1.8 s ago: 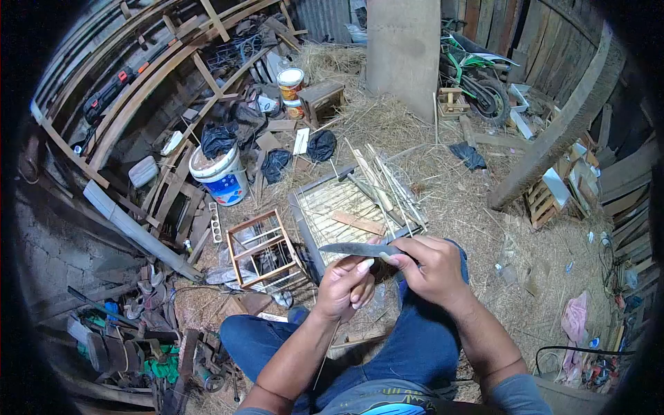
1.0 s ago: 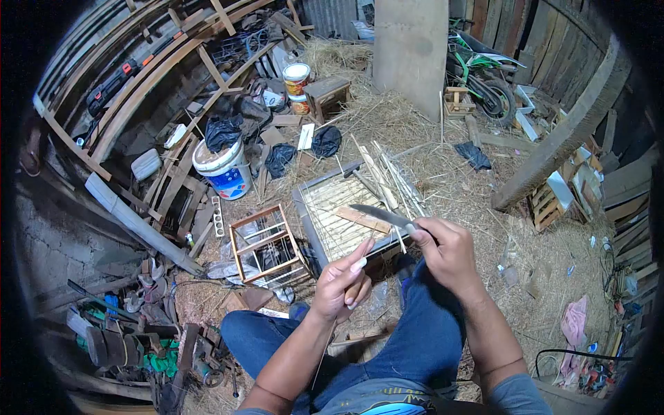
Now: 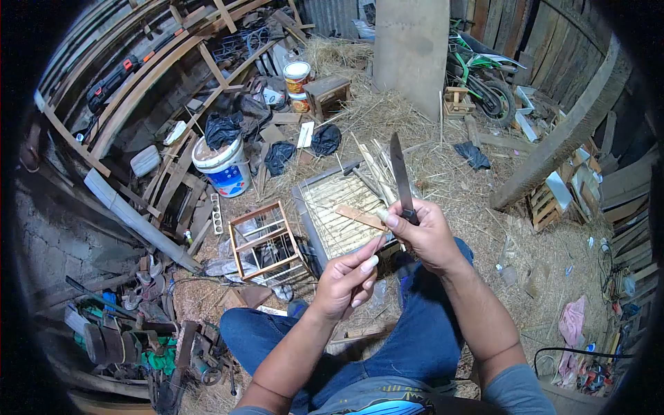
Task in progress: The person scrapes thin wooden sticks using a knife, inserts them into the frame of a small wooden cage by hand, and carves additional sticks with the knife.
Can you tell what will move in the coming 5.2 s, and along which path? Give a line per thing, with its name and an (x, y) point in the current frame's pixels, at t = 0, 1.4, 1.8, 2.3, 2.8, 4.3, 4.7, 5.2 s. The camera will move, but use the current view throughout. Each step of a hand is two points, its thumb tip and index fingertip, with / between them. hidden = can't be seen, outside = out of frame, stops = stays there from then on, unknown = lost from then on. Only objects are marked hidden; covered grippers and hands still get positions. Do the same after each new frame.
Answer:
knife with dark handle: (403, 187) (373, 251) (371, 252) (371, 250) (372, 252) (382, 219) (359, 245) (356, 254)
thin wooden stick: (355, 282) (344, 305) (345, 305) (341, 306) (342, 306) (337, 303) (333, 311) (327, 318)
left hand: (369, 260)/(382, 240) (370, 266)/(377, 243) (368, 267)/(376, 246) (367, 264)/(375, 244) (365, 266)/(372, 239) (358, 272)/(365, 244) (352, 266)/(365, 245) (344, 276)/(357, 249)
right hand: (385, 218)/(387, 223) (392, 258)/(399, 249) (389, 260)/(397, 251) (389, 257)/(397, 248) (389, 259)/(396, 248) (399, 231)/(406, 225) (378, 252)/(382, 243) (375, 256)/(381, 246)

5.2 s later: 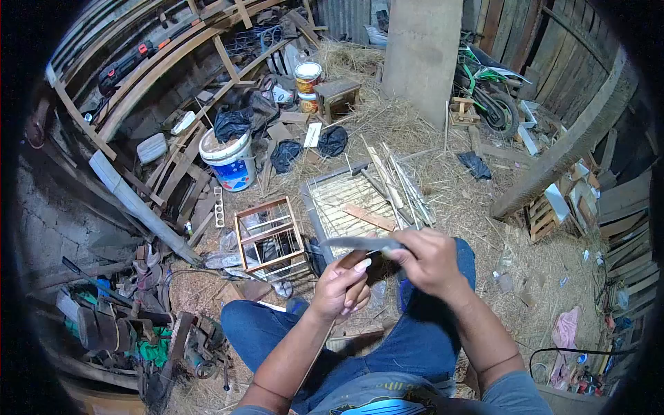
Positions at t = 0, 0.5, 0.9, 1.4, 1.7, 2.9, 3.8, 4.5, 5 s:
knife with dark handle: (375, 244) (392, 202) (373, 229) (359, 263) (383, 224) (378, 242) (406, 189) (415, 209) (374, 249)
left hand: (361, 265)/(373, 240) (368, 276)/(378, 248) (356, 275)/(360, 248) (357, 278)/(365, 251) (356, 275)/(362, 249) (365, 271)/(370, 252) (368, 267)/(379, 250) (370, 266)/(381, 251) (371, 264)/(377, 241)
right hand: (393, 246)/(398, 237) (382, 235)/(386, 238) (390, 242)/(392, 240) (381, 269)/(386, 260) (402, 242)/(406, 237) (399, 251)/(408, 243) (384, 218)/(386, 225) (397, 236)/(397, 231) (393, 253)/(401, 251)

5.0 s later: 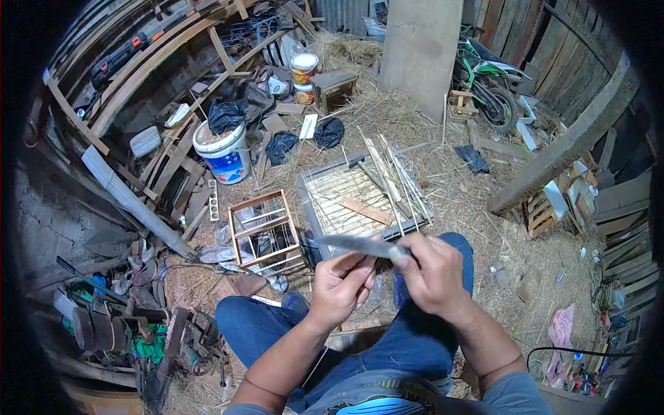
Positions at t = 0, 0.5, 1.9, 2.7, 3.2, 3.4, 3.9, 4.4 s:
knife with dark handle: (373, 247) (366, 256) (391, 220) (388, 238) (403, 207) (425, 191) (403, 211) (376, 246)
thin wooden stick: (345, 301) (341, 305) (339, 315) (341, 311) (354, 303) (358, 299) (353, 303) (343, 314)
left hand: (370, 262)/(376, 238) (363, 263)/(376, 241) (362, 271)/(378, 255) (360, 265)/(379, 250) (371, 267)/(389, 269) (373, 267)/(390, 271) (366, 260)/(384, 268) (362, 260)/(377, 258)
right hand: (394, 252)/(401, 249) (390, 260)/(398, 252) (410, 235)/(418, 235) (397, 251)/(405, 239) (383, 244)/(387, 250) (398, 223)/(400, 231) (378, 245)/(383, 252) (395, 253)/(397, 237)

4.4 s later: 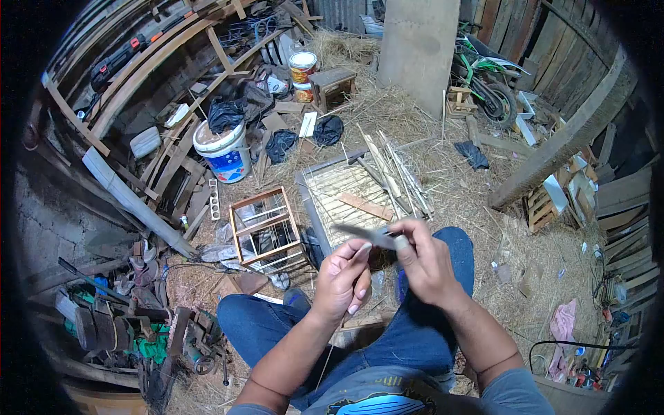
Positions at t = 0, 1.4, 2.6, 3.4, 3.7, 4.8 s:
knife with dark handle: (376, 238) (364, 245) (411, 175) (371, 225) (371, 223) (370, 207)
thin wooden stick: (344, 306) (343, 303) (351, 297) (340, 300) (341, 299) (345, 293)
left hand: (362, 252)/(377, 250) (363, 257)/(374, 240) (367, 264)/(378, 244) (354, 256)/(367, 238) stops
right hand: (395, 245)/(396, 229) (385, 251)/(394, 242) (390, 206)/(389, 210) (391, 238)/(400, 235) (388, 241)/(399, 238) (382, 217)/(384, 218)

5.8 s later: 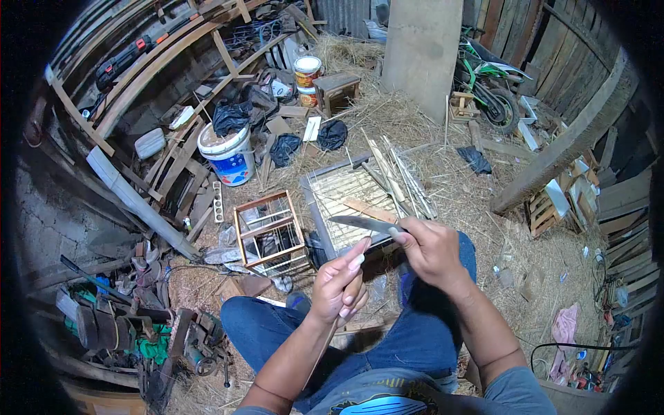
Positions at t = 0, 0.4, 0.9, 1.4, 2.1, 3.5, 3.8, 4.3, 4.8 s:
knife with dark handle: (378, 225) (360, 250) (359, 253) (361, 244) (397, 206) (369, 246) (368, 251) (368, 254) (363, 261)
left hand: (353, 262)/(368, 241) (360, 263)/(372, 242) (355, 261)/(367, 238) (349, 259)/(363, 236) (362, 264)/(374, 239) (365, 263)/(376, 242) (365, 263)/(377, 243) (368, 266)/(382, 247) (364, 267)/(374, 243)
right hand: (397, 235)/(403, 232) (382, 257)/(392, 253) (381, 255)/(386, 251) (380, 247)/(388, 245) (387, 216)/(389, 219) (390, 248)/(398, 245) (387, 255)/(395, 250) (386, 262)/(395, 256) (381, 266)/(392, 260)

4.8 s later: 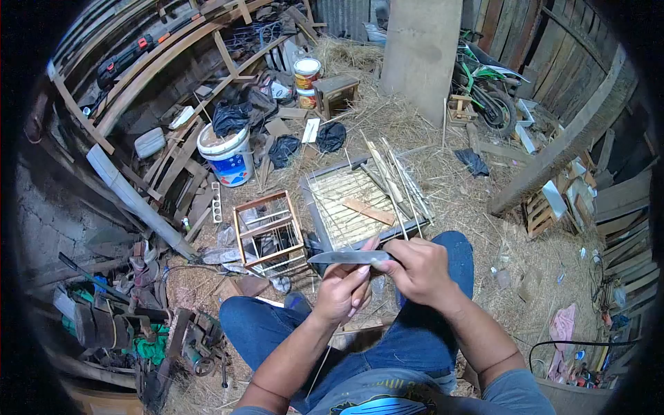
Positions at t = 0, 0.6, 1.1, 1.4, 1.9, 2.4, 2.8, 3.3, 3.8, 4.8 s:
knife with dark handle: (363, 257) (365, 252) (376, 241) (365, 255) (386, 231) (405, 230) (414, 172) (361, 269) stops
thin wooden stick: (344, 309) (342, 309) (340, 310) (342, 310) (341, 310) (349, 306) (364, 286) (341, 316) stops
left hand: (364, 263)/(374, 241) (361, 265)/(369, 245) (366, 272)/(371, 249) (371, 270)/(376, 252) (364, 272)/(375, 253) (368, 280)/(382, 259) (365, 283)/(378, 265) (361, 280)/(368, 257) (363, 281)/(370, 258) (357, 273)/(365, 251)
right hand: (381, 262)/(392, 257) (382, 259)/(391, 250) (394, 247)/(403, 241) (382, 264)/(387, 253) (399, 240)/(407, 237) (393, 239)/(399, 233) (396, 205)/(401, 209) (381, 277)/(391, 270) (382, 276)/(391, 268) (381, 270)/(388, 262)

